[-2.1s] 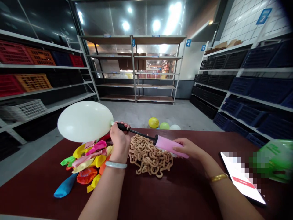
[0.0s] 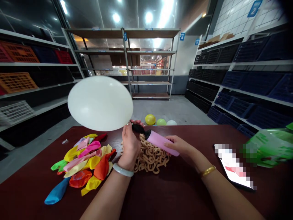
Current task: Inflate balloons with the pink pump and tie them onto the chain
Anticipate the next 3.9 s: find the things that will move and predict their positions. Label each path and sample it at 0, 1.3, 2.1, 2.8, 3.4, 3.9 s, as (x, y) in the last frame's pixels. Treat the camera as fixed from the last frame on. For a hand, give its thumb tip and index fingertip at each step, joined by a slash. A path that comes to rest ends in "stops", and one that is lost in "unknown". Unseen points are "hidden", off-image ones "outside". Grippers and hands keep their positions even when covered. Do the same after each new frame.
white balloon: (100, 103) (118, 112) (110, 105) (150, 104) (147, 109) (161, 114)
pink hand pump with black nozzle: (158, 140) (168, 137) (189, 145) (194, 147) stops
curly beige chain piece: hidden hidden hidden hidden (169, 145) (162, 136)
left hand: (132, 122)/(134, 123) (143, 123)/(144, 125) (137, 122)/(136, 125) (148, 126)/(148, 132) (153, 127)/(153, 133) (160, 134)/(160, 140)
right hand: (163, 145)/(159, 144) (163, 146)/(163, 136) (166, 140)/(169, 140) (166, 142)/(165, 139) (167, 134)/(167, 137) (165, 135)/(162, 135)

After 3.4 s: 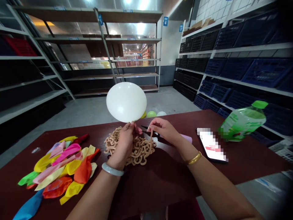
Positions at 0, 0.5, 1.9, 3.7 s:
white balloon: (126, 102) (143, 106) (147, 105) (153, 99)
curly beige chain piece: (152, 137) (144, 129) (145, 125) hidden
left hand: (135, 121)/(136, 127) (144, 128)/(144, 133) (140, 124)/(143, 131) (153, 128)/(147, 140)
right hand: (149, 127)/(150, 129) (147, 128)/(145, 128) (150, 121)/(151, 124) (149, 121)/(145, 120)

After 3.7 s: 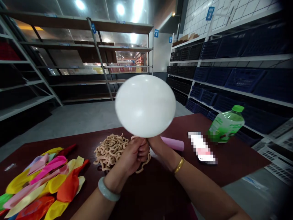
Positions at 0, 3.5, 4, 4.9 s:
white balloon: (145, 106) hidden (149, 175) (139, 140)
curly beige chain piece: hidden hidden (113, 128) (102, 129)

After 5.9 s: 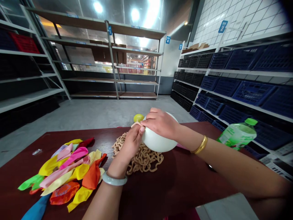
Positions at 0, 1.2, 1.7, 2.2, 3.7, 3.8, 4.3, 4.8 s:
white balloon: (160, 134) (157, 141) (158, 136) (158, 137) (161, 124) (161, 124) (162, 130) (156, 116)
curly beige chain piece: (136, 124) (139, 125) (139, 123) (136, 123) (141, 126) (141, 125) (146, 127) (140, 126)
left hand: (145, 128)/(145, 134) (142, 127)/(142, 131) (141, 127)/(144, 127) (140, 125)/(142, 127) (146, 128)/(145, 129) (146, 128)/(145, 130) (148, 130)/(147, 130) (145, 128)/(144, 128)
right hand: (144, 125)/(145, 127) (141, 124)/(140, 129) (140, 121)/(140, 125) (141, 119)/(140, 124) (142, 123)/(145, 124) stops

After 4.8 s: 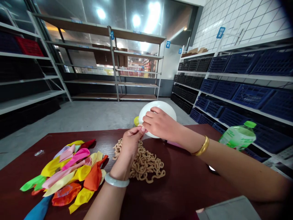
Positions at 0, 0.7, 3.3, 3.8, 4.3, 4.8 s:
white balloon: (158, 118) (140, 110) hidden hidden hidden hidden
pink hand pump with black nozzle: (174, 142) (174, 142) (174, 142) (174, 142) (173, 139) (161, 140)
orange balloon: (94, 177) (94, 177) (127, 133) (144, 131) (130, 127) (123, 126)
left hand: (147, 130)/(146, 129) (141, 127)/(142, 128) unknown
right hand: (145, 125)/(148, 127) (143, 127)/(144, 128) (123, 128)/(126, 129) (143, 131)/(142, 131) (174, 148)/(175, 140) (159, 150)/(159, 144)

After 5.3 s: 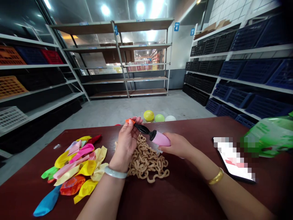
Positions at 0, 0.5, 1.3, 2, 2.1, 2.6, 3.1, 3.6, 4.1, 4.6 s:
pink hand pump with black nozzle: (157, 137) (160, 137) (141, 139) (150, 136) (147, 136) (152, 136) (147, 138) (143, 138) (138, 138) (152, 137)
orange balloon: (130, 122) (132, 123) (100, 124) (98, 117) (96, 114) (86, 119) (74, 123) (90, 115) (93, 118) (74, 123)
left hand: (132, 120)/(135, 119) (139, 121)/(141, 121) (112, 119)/(109, 123) (124, 118)/(123, 123) (122, 119)/(121, 123) (112, 118)/(113, 121) (106, 119)/(105, 123) (121, 120)/(122, 123) (117, 117)/(118, 119) (101, 119)/(99, 125)
right hand: (159, 148)/(161, 140) (158, 148)/(159, 138) (153, 151)/(150, 132) (159, 139)/(154, 131) (159, 139)/(153, 131) (167, 135)/(160, 129) (168, 137)/(160, 130) (162, 140)/(155, 131) (158, 142)/(153, 130) (171, 137)/(164, 130)

